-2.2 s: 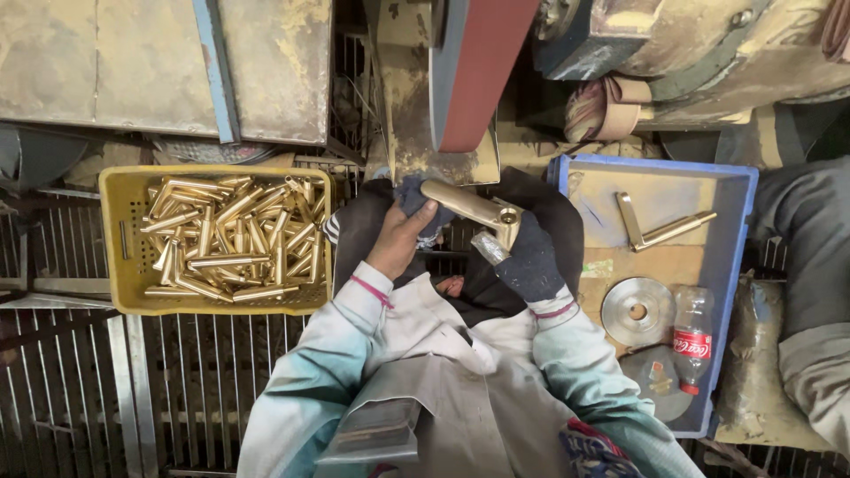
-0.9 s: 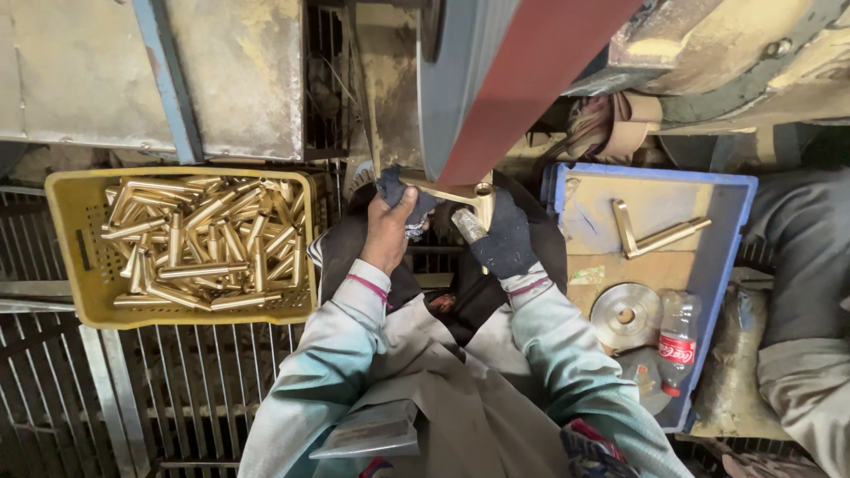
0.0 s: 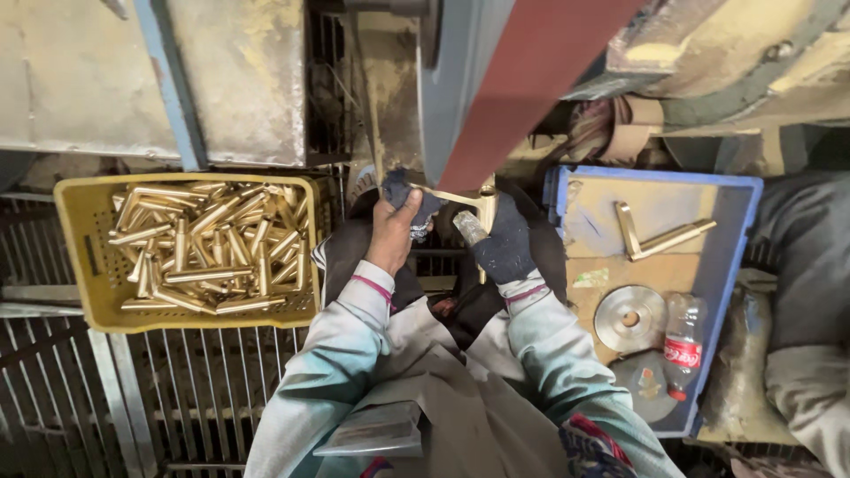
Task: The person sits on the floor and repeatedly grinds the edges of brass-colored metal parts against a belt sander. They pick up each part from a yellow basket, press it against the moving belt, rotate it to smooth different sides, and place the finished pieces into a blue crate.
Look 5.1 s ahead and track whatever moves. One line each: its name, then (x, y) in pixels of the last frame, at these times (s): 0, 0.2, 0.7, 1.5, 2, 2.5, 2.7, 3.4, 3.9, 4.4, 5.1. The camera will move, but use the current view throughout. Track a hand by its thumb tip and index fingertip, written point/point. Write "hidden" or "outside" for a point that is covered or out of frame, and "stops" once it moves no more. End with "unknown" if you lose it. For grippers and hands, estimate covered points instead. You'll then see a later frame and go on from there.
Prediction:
brass L-shaped lever handle: (461, 199) (445, 192) (479, 199) (480, 196) (476, 191) (464, 197) (466, 188) (465, 201) (481, 187) (521, 246) (507, 354)
dark blue rag: (406, 195) (392, 193) (422, 193) (423, 191) (418, 187) (399, 188) (402, 184) (398, 188) (425, 186) (445, 237) (403, 379)
left hand: (419, 187)/(427, 188) (405, 183)/(412, 182) (435, 186)/(439, 180) (437, 183)/(443, 180) (434, 179)/(441, 181) (414, 179)/(419, 179) (417, 173)/(424, 174) (411, 179)/(419, 180) (438, 176)/(447, 178) (463, 251)/(456, 217) (446, 406)/(445, 346)
right hand: (461, 219)/(481, 193) (447, 215)/(460, 192) (474, 220)/(493, 198) (473, 215)/(492, 196) (469, 213)/(482, 198) (448, 208)/(458, 196) (451, 205)/(461, 196) (445, 206)/(452, 193) (472, 209)/(479, 198) (518, 270)/(538, 230) (522, 342)/(553, 299)

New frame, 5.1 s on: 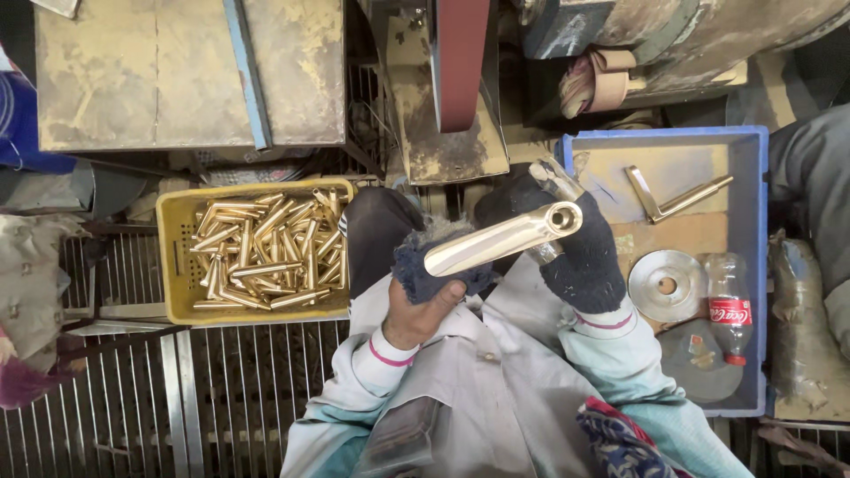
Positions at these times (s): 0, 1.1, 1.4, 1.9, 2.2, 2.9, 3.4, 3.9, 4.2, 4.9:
brass L-shaped lever handle: (510, 238) (511, 264) (503, 258) (510, 264) (525, 282) (533, 280) (519, 265) (454, 201) (408, 200) (273, 267)
dark blue rag: (422, 270) (421, 301) (411, 287) (421, 295) (436, 321) (446, 328) (440, 286) (464, 254) (442, 261) (314, 275)
left hand: (460, 288)/(457, 244) (467, 317)/(450, 264) (448, 304)/(449, 257) (458, 311)/(452, 266) (473, 334)/(470, 289) (477, 344)/(467, 299) (461, 306)/(450, 258) (484, 285)/(462, 248) (460, 272)/(449, 252) (298, 253)/(306, 254)
right hand: (523, 229)/(540, 176) (517, 232)/(523, 195) (506, 257)/(520, 214) (522, 261)/(544, 216) (543, 245)/(544, 216) (530, 247)/(539, 221) (524, 233)/(526, 207) (442, 239)/(448, 201) (402, 241)/(402, 199) (403, 245)/(391, 225)

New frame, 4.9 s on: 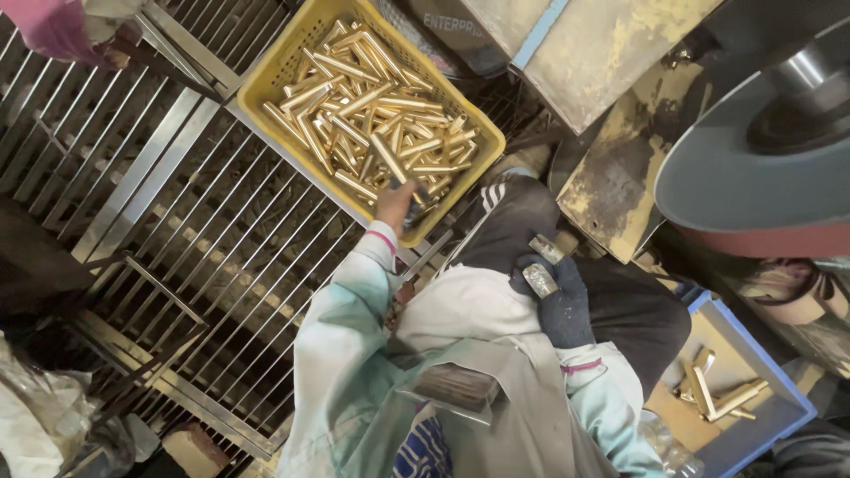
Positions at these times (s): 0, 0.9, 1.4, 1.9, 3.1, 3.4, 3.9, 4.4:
brass L-shaped lever handle: (708, 405) (708, 405) (708, 405) (708, 405) (682, 419) (600, 361) (527, 325) (545, 290)
dark blue rag: (416, 202) (439, 236) (468, 198) (496, 198) (508, 226) (553, 316) (497, 289) (513, 276)
left hand: (423, 173)/(423, 177) (459, 226)/(442, 212) (494, 208)/(479, 178) (503, 206)/(508, 179) (526, 238)/(522, 216) (560, 301)/(560, 299) (507, 282)/(507, 282) (526, 258)/(529, 262)
right hand: (534, 271)/(537, 243) (532, 260)/(531, 236) (541, 282)/(548, 259) (683, 359)/(700, 356) outside/(770, 464) (719, 445)/(718, 410) (613, 382)/(633, 346) (623, 339)/(651, 309)

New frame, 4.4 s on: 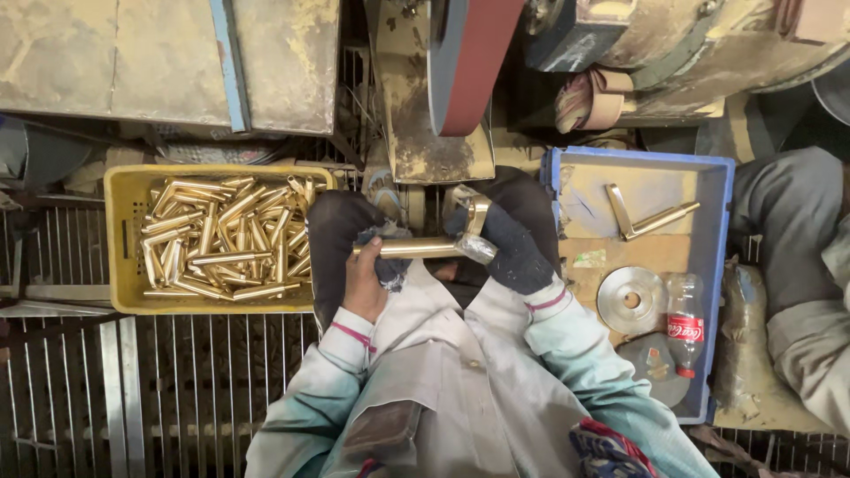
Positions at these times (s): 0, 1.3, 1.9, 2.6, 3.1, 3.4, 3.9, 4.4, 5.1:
brass L-shaped lever handle: (432, 247) (423, 239) (425, 218) (423, 217) (425, 239) (424, 210) (430, 218) (428, 265) (430, 271)
dark blue rag: (385, 260) (382, 251) (381, 223) (387, 235) (384, 250) (390, 219) (388, 235) (380, 259) (385, 268)
left hand: (379, 241)/(390, 240) (371, 223)/(380, 226) (371, 193)/(387, 199) (372, 207)/(385, 210) (372, 223)/(389, 225) (371, 191)/(388, 196) (375, 212)/(389, 208) (374, 269)/(383, 244) (398, 281)/(398, 268)
right hand: (464, 242)/(459, 203) (443, 191)/(442, 188) (456, 188)/(440, 170) (446, 183)/(444, 174) (445, 188)/(439, 181) (446, 189)/(444, 167) (463, 188)/(457, 184) (473, 251)/(466, 234) (466, 259)/(460, 239)

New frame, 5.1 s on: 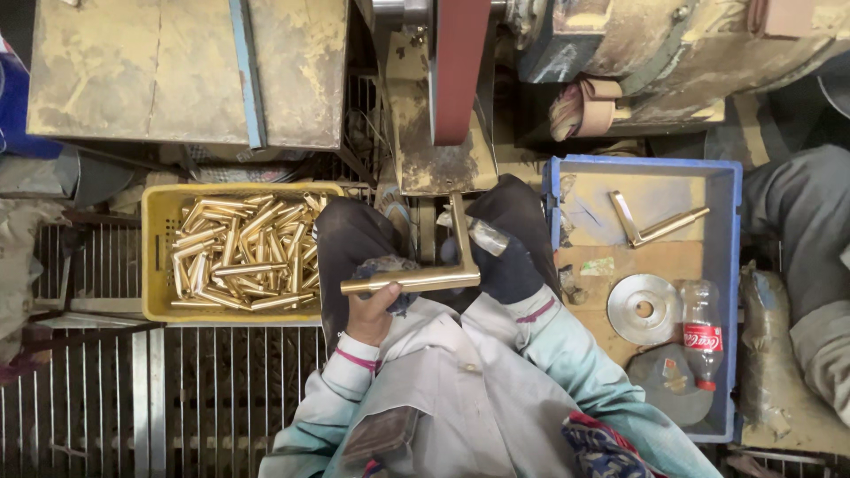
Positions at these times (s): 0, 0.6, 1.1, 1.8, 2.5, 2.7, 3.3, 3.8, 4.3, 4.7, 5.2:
brass L-shaped lever handle: (432, 279) (431, 239) (426, 215) (423, 202) (422, 191) (422, 192) (422, 186) (422, 174) (432, 267) (424, 290) (421, 314)
dark blue rag: (385, 275) (394, 252) (394, 230) (393, 219) (397, 212) (397, 211) (399, 206) (402, 193) (389, 268) (388, 283) (375, 299)
left hand: (398, 287)/(398, 274) (395, 248)/(401, 239) (391, 215)/(402, 210) (390, 198)/(396, 192) (389, 188)/(398, 187) (390, 186)/(401, 188) (391, 179)/(398, 179) (394, 160)/(398, 163) (411, 287)/(404, 264) (394, 317)/(389, 282) (382, 334)/(385, 305)
right hand: (457, 260)/(452, 242) (460, 214)/(458, 198) (455, 208)/(456, 191) (452, 190)/(446, 194) (465, 173)/(441, 178) (466, 175)/(451, 188) (459, 172)/(452, 179) (458, 164)/(449, 164) (464, 239)/(464, 216) (463, 252)/(460, 223) (460, 268)/(453, 232)

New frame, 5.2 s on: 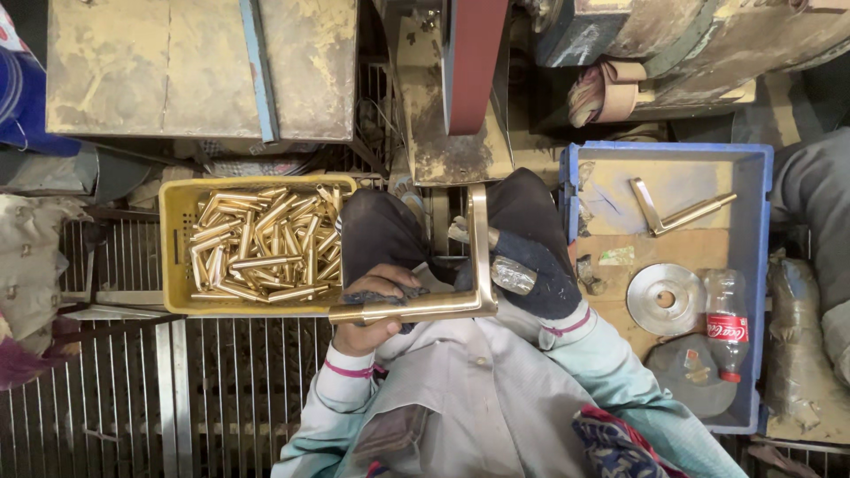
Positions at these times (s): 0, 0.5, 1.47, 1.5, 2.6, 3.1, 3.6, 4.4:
brass L-shaped lever handle: (438, 307) (434, 278) (442, 192) (441, 191) (436, 176) (443, 196) (464, 234) (508, 236)
dark blue rag: (392, 292) (385, 272) (415, 214) (415, 213) (414, 199) (419, 222) (434, 237) (366, 249)
left hand: (399, 326)/(402, 297) (400, 290)/(401, 270) (411, 192)/(409, 184) (411, 191)/(409, 184) (406, 173)/(408, 173) (410, 200)/(410, 195) (462, 283)/(447, 260) (380, 258)/(351, 233)
right hand: (477, 260)/(471, 224) (475, 252)/(467, 215) (470, 192)/(470, 182) (470, 191)/(469, 181) (474, 159)/(463, 168) (485, 186)/(458, 187) (470, 254)/(438, 250) (501, 232)/(485, 222)

